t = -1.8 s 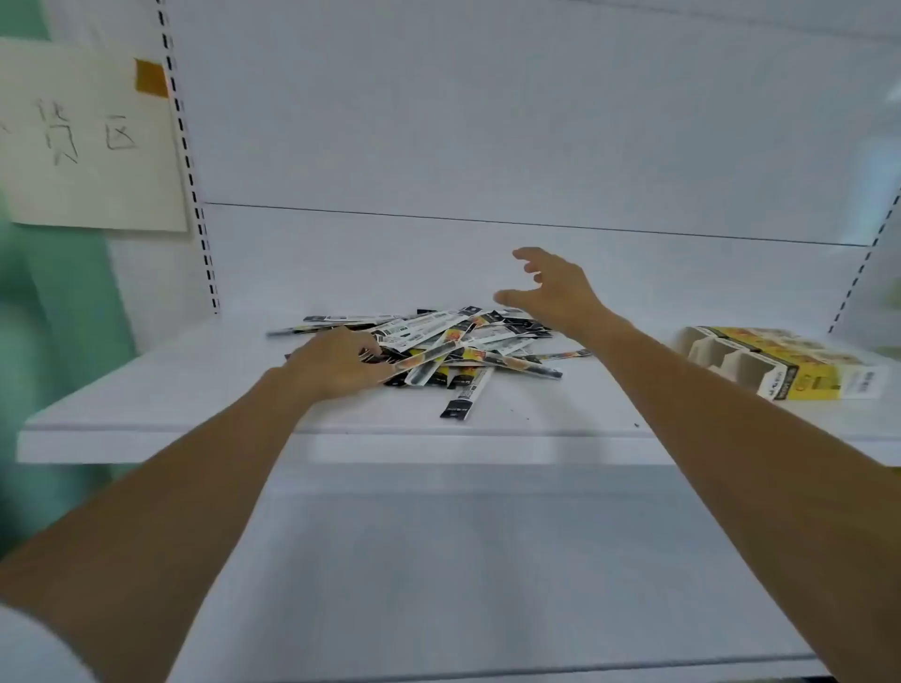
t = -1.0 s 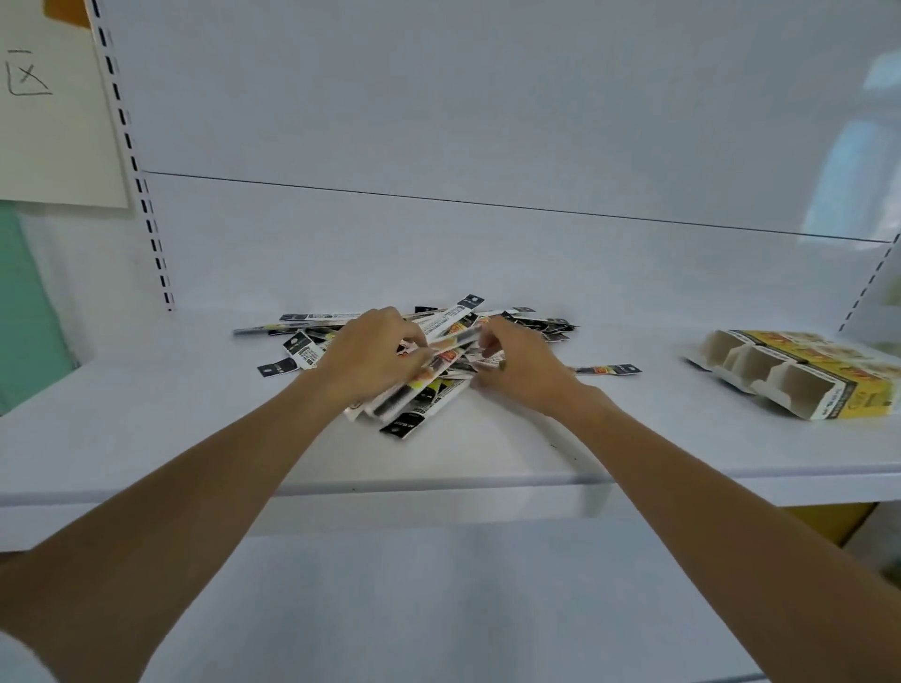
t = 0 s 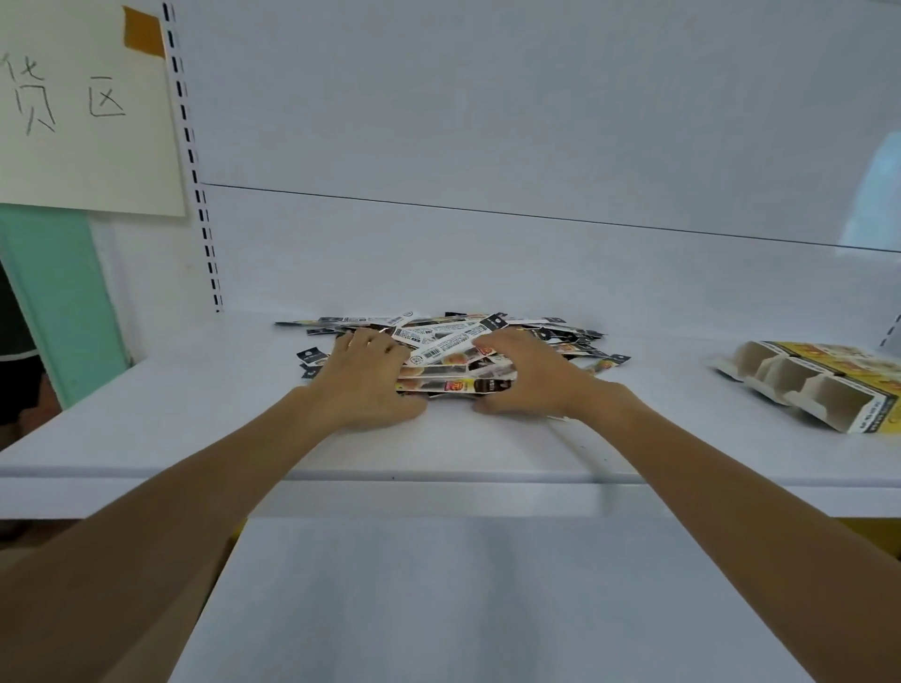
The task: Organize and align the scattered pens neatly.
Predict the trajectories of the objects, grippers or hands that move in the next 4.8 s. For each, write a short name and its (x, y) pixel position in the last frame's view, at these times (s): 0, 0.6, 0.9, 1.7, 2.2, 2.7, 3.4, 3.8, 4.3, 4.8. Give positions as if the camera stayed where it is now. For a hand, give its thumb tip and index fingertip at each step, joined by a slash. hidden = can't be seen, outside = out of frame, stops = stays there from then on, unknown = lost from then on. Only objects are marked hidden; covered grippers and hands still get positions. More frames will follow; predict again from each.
pile of packaged pens: (450, 358) (477, 361) (474, 360) (457, 364) (455, 368) (448, 370) (453, 366) (467, 358) (439, 362) (454, 364)
left hand: (429, 400)/(407, 359) (475, 417)/(445, 356) (430, 388)/(437, 351) (474, 412)/(476, 373) (470, 409)/(443, 372) (474, 434)/(464, 374) (486, 410)/(452, 317) (486, 420)/(461, 333) (334, 336)/(293, 337) (457, 409)/(430, 337)
right hand: (473, 403)/(472, 336) (580, 374)/(562, 344) (567, 385)/(547, 357) (520, 404)/(487, 368) (504, 389)/(491, 367) (465, 385)/(457, 358) (490, 338)/(484, 331) (469, 403)/(460, 341) (511, 361)/(510, 335) (481, 369)/(486, 354)

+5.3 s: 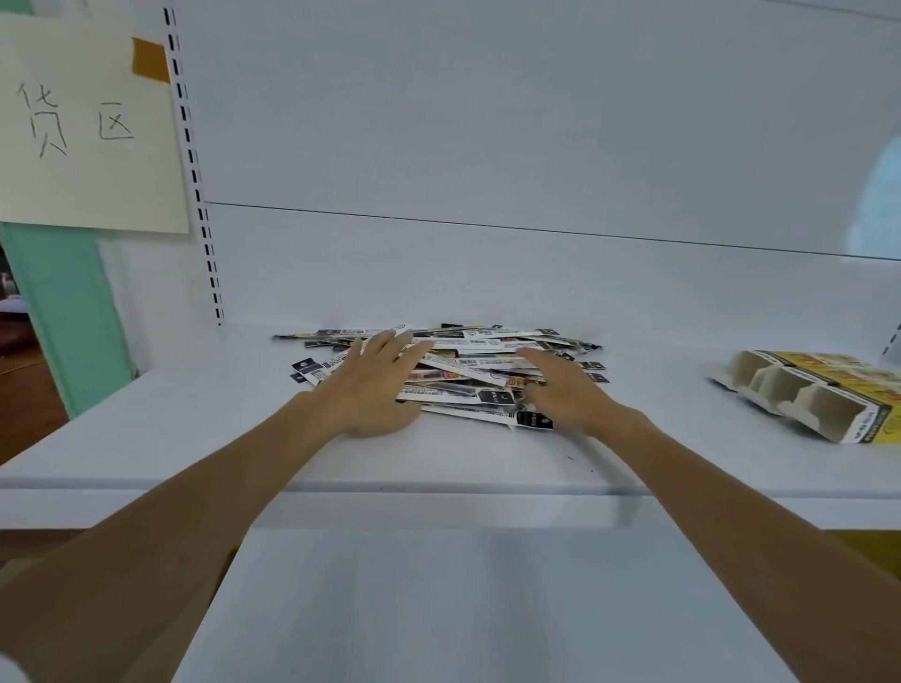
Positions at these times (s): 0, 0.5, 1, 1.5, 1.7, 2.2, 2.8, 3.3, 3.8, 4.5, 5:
pile of packaged pens: (456, 373) (458, 373) (452, 371) (429, 371) (427, 369) (431, 374) (446, 376) (447, 371) (457, 374) (426, 375) (439, 379)
single packaged pen: hidden hidden hidden hidden hidden hidden (298, 380) (298, 380) (298, 380) (292, 401) (387, 334)
left hand: (416, 401)/(428, 335) (437, 415)/(438, 344) (474, 418)/(438, 339) (418, 418)/(412, 336) (406, 409)/(393, 326) (446, 420)/(438, 344) (460, 440)/(437, 361) (449, 427)/(440, 377) (483, 403)/(447, 368) (269, 403)/(279, 402) (360, 331)/(364, 326)
right hand: (531, 384)/(516, 348) (525, 364)/(495, 337) (462, 346)/(477, 333) (435, 419)/(436, 330) (442, 413)/(456, 355) (441, 421)/(429, 359) (502, 404)/(485, 337) (516, 353)/(518, 330) (495, 352)/(508, 363) (416, 386)/(429, 352) (486, 346)/(483, 337)

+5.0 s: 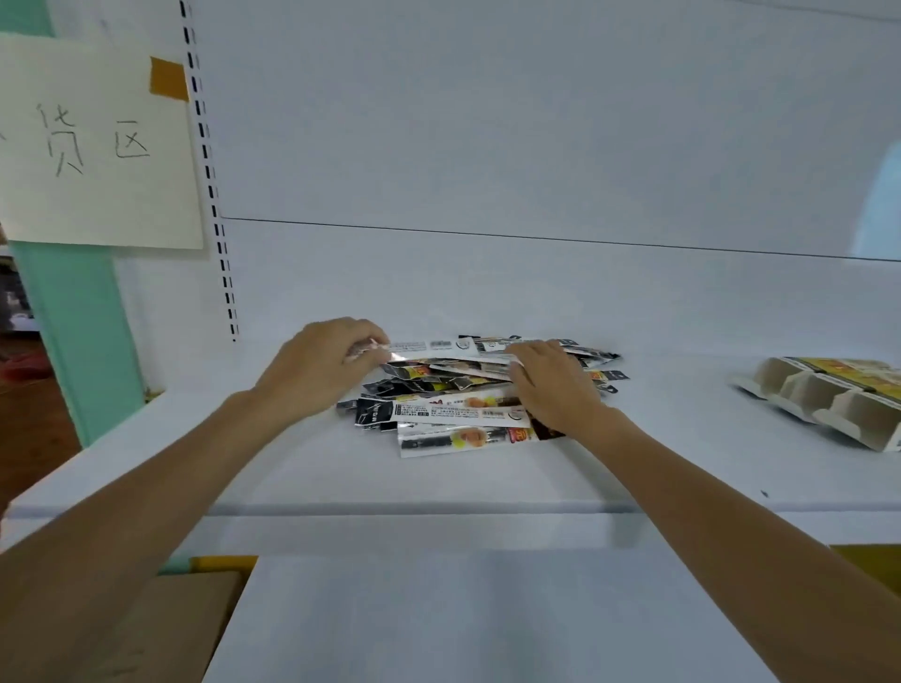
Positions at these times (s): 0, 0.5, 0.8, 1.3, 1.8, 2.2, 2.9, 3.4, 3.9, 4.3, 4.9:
pile of packaged pens: (465, 393) (472, 391) (468, 392) (474, 394) (479, 397) (479, 399) (466, 388) (468, 382) (482, 384) (484, 387) (464, 391)
single packaged pen: (364, 363) (351, 363) (325, 351) hidden hidden hidden hidden hidden hidden hidden hidden
left hand: (388, 346)/(390, 340) (336, 373)/(323, 368) (300, 368)/(298, 355) (406, 342)/(368, 330) (488, 417)/(415, 356) (490, 462)/(419, 376) (468, 421)/(426, 364) (471, 419)/(424, 345) (478, 393)/(410, 333) (475, 385)/(424, 349) (451, 413)/(414, 361)
right hand: (513, 359)/(508, 349) (593, 352)/(603, 355) (557, 350)/(568, 385) (567, 348)/(576, 375) (505, 361)/(523, 371) (513, 360)/(529, 365) (474, 360)/(452, 358) (514, 322)/(510, 319) (562, 314)/(541, 352) (551, 338)/(534, 378) (492, 356)/(498, 351)

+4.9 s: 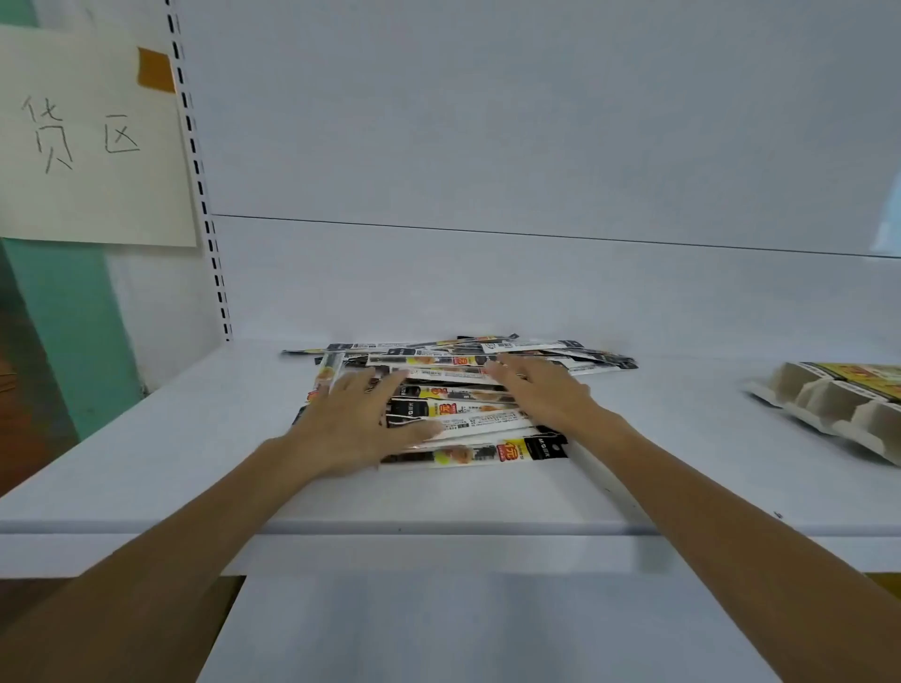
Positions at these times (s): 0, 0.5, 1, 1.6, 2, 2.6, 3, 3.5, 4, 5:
pile of packaged pens: (458, 397) (460, 399) (467, 399) (478, 394) (454, 399) (454, 400) (457, 399) (455, 402) (456, 410) (461, 406)
single packaged pen: (322, 382) (321, 366) (476, 394) (497, 395) (461, 412) (461, 412) (461, 412) (461, 412) hidden hidden
left hand: (440, 424)/(405, 366) (337, 391)/(338, 389) (452, 393)/(448, 383) (494, 403)/(487, 373) (363, 348)/(345, 356) (355, 344)/(341, 333) (387, 316)/(377, 328) (370, 300)/(367, 313) (355, 322)/(344, 324) (407, 332)/(405, 343)
right hand: (487, 360)/(495, 355) (524, 346)/(537, 389) (577, 359)/(572, 351) (579, 355)/(589, 358) (545, 365)/(540, 346) (553, 354)/(565, 361) (528, 340)/(533, 342) (539, 330)/(547, 351) (566, 330)/(575, 353) (552, 365)/(546, 374)

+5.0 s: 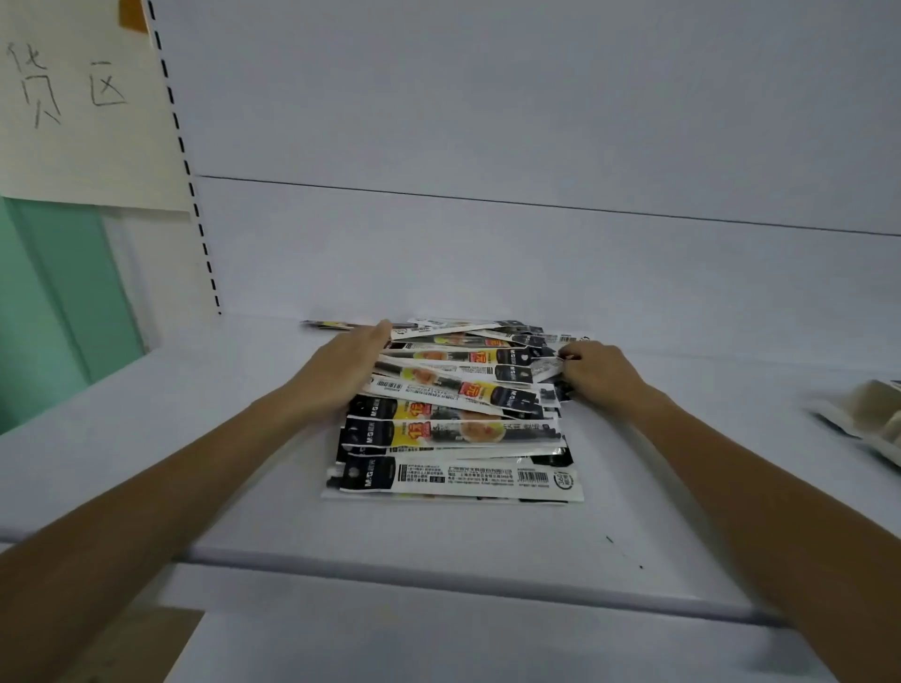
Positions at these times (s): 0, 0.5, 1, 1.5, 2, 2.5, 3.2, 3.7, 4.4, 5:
single packaged pen: (546, 369) (567, 382) (545, 311) (495, 370) hidden hidden hidden hidden hidden hidden
left hand: (388, 318)/(393, 329) (377, 342)/(382, 343) (369, 353)/(384, 355) (383, 384)/(391, 395) (423, 383)/(384, 352) (356, 365)/(364, 367) (374, 326)/(366, 345) (360, 310)/(386, 328) (354, 346)/(339, 339) (347, 296)/(347, 318)
right hand: (568, 362)/(561, 372) (575, 389)/(569, 374) (575, 320)/(575, 322) (563, 393)/(569, 381) (546, 332)/(522, 355) (534, 367)/(548, 353) (510, 358)/(520, 384) (512, 321)/(511, 352) (567, 368)/(586, 362) (565, 347)/(558, 345)

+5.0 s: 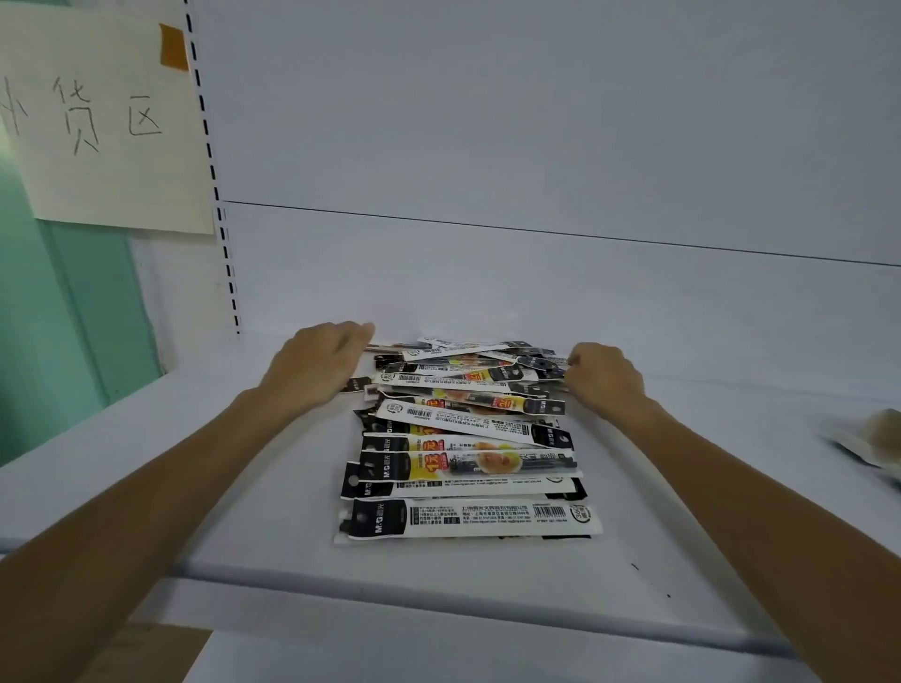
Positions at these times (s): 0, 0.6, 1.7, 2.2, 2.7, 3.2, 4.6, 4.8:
pile of packaged pens: (467, 430) (463, 433) (463, 435) (467, 437) (466, 436) (470, 431) (471, 405) (462, 411)
left hand: (369, 318)/(367, 339) (394, 328)/(393, 335) (387, 326)/(384, 348) (417, 303)/(417, 317) (437, 350)/(428, 354) (492, 445)/(476, 369) (475, 432)/(428, 317) (469, 426)/(432, 355)
right hand: (580, 371)/(572, 369) (580, 362)/(576, 367) (555, 341)/(565, 363) (499, 340)/(514, 356) (512, 360)/(505, 356) (475, 322)/(482, 326) (458, 346)/(465, 384) (473, 440)/(461, 373)

